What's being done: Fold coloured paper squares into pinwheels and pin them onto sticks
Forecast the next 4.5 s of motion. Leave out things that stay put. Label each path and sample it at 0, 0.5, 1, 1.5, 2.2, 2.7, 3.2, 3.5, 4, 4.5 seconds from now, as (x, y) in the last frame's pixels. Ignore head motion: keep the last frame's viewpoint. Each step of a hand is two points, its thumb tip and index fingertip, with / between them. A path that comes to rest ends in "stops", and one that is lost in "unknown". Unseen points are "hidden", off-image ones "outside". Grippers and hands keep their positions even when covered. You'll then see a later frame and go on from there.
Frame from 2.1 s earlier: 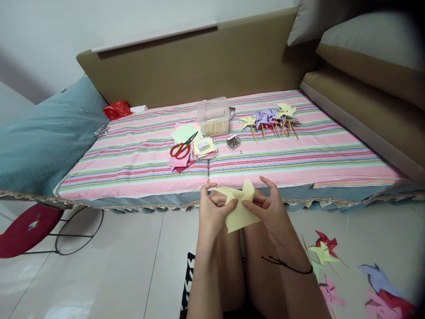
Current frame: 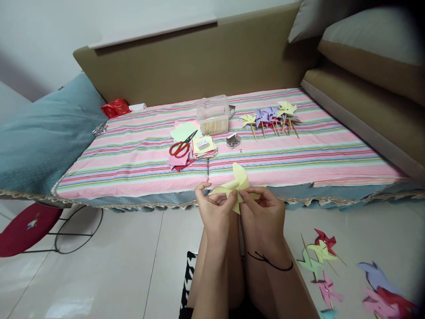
yellow paper pinwheel: (238, 188) (239, 187) (237, 189) (242, 190) (237, 201) (223, 158) (226, 132) (223, 132) (226, 130) (226, 129)
small metal pin: (240, 151) (240, 151) (240, 151) (240, 151) (240, 151) (240, 151) (242, 143) (240, 127) hidden hidden
left hand: (237, 189)/(212, 186) (238, 190)/(213, 185) (234, 189)/(210, 190) (237, 193)/(220, 185) (235, 199)/(216, 186) (219, 157)/(202, 153) (223, 130)/(209, 129) (220, 131)/(207, 131) (224, 131)/(211, 131) (225, 130)/(211, 130)

